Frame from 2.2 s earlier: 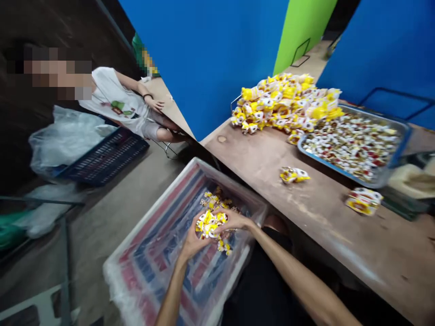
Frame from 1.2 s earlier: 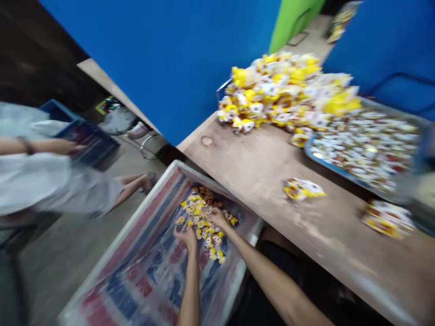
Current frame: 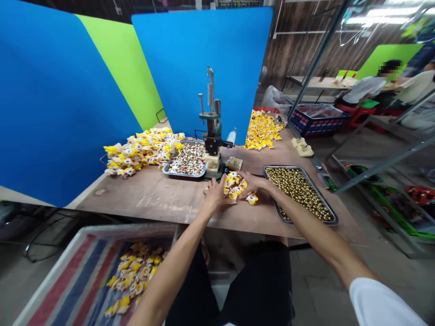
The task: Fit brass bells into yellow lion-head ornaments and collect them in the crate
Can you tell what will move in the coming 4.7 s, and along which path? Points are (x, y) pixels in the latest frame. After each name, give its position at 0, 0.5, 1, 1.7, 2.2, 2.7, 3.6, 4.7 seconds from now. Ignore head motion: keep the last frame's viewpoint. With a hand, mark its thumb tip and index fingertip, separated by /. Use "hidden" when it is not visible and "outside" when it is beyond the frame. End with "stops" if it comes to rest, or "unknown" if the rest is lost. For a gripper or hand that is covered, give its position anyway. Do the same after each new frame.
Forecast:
bunch of yellow lion-head ornaments: (236, 187) (233, 188) (211, 197) (88, 268) (151, 268) hidden hidden hidden
yellow lion-head ornament: hidden hidden hidden hidden hidden hidden (165, 151) (195, 191)
left hand: (233, 202)/(224, 176) (228, 203)/(227, 179) (208, 212)/(210, 188) (87, 286)/(92, 260) (153, 264)/(153, 261) (94, 257)/(72, 259) (147, 177)/(144, 170) (169, 189)/(156, 177)
right hand: (241, 199)/(235, 173) (236, 199)/(230, 175) (212, 208)/(208, 181) (94, 280)/(97, 242) unknown

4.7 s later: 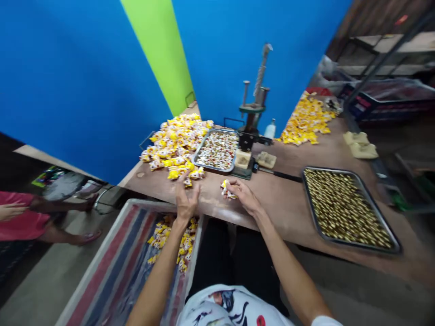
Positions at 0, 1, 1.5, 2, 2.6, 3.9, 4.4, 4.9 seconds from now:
yellow lion-head ornament: (228, 189) (256, 203) (253, 204) (248, 203) (238, 201) (262, 186) stops
left hand: (202, 183)/(190, 169) (264, 201)/(263, 201) (256, 199)/(257, 201) (251, 199)/(249, 199) (240, 197)/(240, 199) (250, 199)/(252, 193) (242, 191)/(246, 194) (238, 200)/(243, 197)
right hand: (227, 184)/(225, 184) (329, 214)/(327, 212) (323, 206)/(321, 207) (261, 214)/(254, 206) (246, 210)/(241, 203) (312, 204)/(310, 201) (255, 211)/(251, 202) (255, 218)/(250, 212)

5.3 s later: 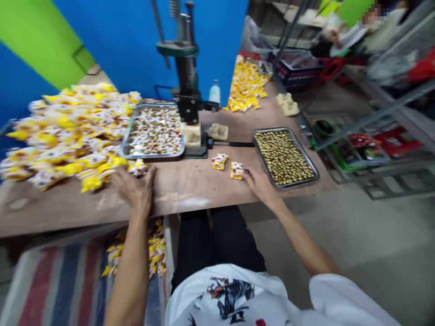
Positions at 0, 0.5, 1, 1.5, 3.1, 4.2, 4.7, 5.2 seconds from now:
yellow lion-head ornament: hidden (149, 180) (206, 184) (203, 185) (223, 169) stops
yellow lion-head ornament: hidden hidden hidden hidden (109, 179) (188, 202) (204, 189) (209, 179)
yellow lion-head ornament: hidden hidden hidden hidden hidden (80, 189) (71, 188) (105, 191)
left hand: (156, 167)/(130, 166) (166, 181)/(151, 175) (217, 183)/(209, 178) (202, 174)/(206, 182) (109, 181)/(114, 170) unknown
right hand: (245, 174)/(242, 171) (274, 157)/(273, 156) (248, 176)/(247, 172) (216, 194)/(210, 191) (274, 159)/(272, 157) (206, 202)/(197, 199) (217, 190)/(212, 186) (274, 156)/(270, 153)

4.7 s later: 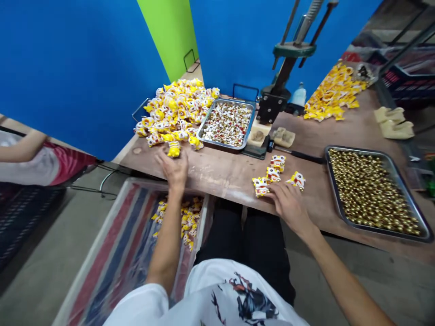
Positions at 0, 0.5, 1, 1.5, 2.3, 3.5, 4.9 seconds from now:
yellow lion-head ornament: (260, 187) (267, 177) stops
yellow lion-head ornament: (174, 149) (189, 158) (251, 182) (269, 186) (264, 200) (286, 187) (286, 187)
yellow lion-head ornament: hidden hidden hidden hidden (205, 142) (219, 171) (255, 191)
left hand: (192, 153)/(176, 147) (181, 157)/(183, 155) (245, 168)/(247, 174) (266, 174)/(265, 177) (265, 192)/(262, 200) (222, 158)/(220, 162) (259, 178)/(254, 182)
right hand: (268, 193)/(264, 186) (355, 181)/(349, 177) (349, 183)/(352, 183) (279, 198)/(276, 192) (273, 209)/(266, 202) (346, 174)/(342, 174) (264, 198)/(261, 190)

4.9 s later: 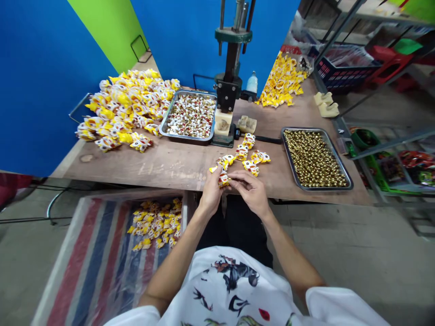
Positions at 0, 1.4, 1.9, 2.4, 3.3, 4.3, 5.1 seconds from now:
yellow lion-head ornament: (222, 177) (262, 153) stops
yellow lion-head ornament: (140, 142) hidden (198, 168) (223, 178) (228, 186) (251, 155) (251, 155)
yellow lion-head ornament: hidden hidden hidden hidden (145, 136) (148, 143) (208, 164)
right hand: (231, 181)/(227, 175) (297, 160)/(293, 156) (296, 150)/(295, 150) (242, 188)/(243, 182) (238, 194)/(229, 187) (268, 153)/(264, 150) (292, 148)/(295, 151)

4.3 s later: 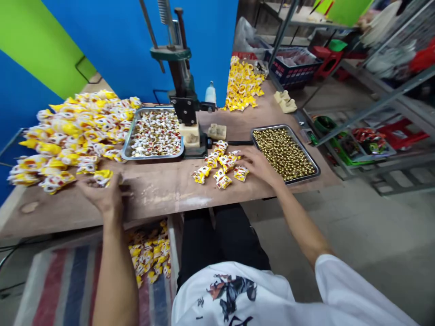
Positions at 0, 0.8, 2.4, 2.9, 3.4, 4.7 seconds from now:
yellow lion-head ornament: (102, 177) (168, 192) (169, 206) (189, 190) (189, 183) (189, 183)
yellow lion-head ornament: hidden hidden (70, 174) (73, 173) (89, 171) (180, 212)
left hand: (120, 172)/(98, 176) (173, 184)/(168, 178) (177, 195)/(185, 189) (103, 170)/(81, 169) (104, 169)/(94, 169) (192, 188)/(202, 182)
right hand: (241, 158)/(237, 156) (263, 148)/(266, 150) (197, 203)/(190, 203) (202, 187)/(200, 184) (271, 148)/(272, 148) (210, 206)/(204, 199)

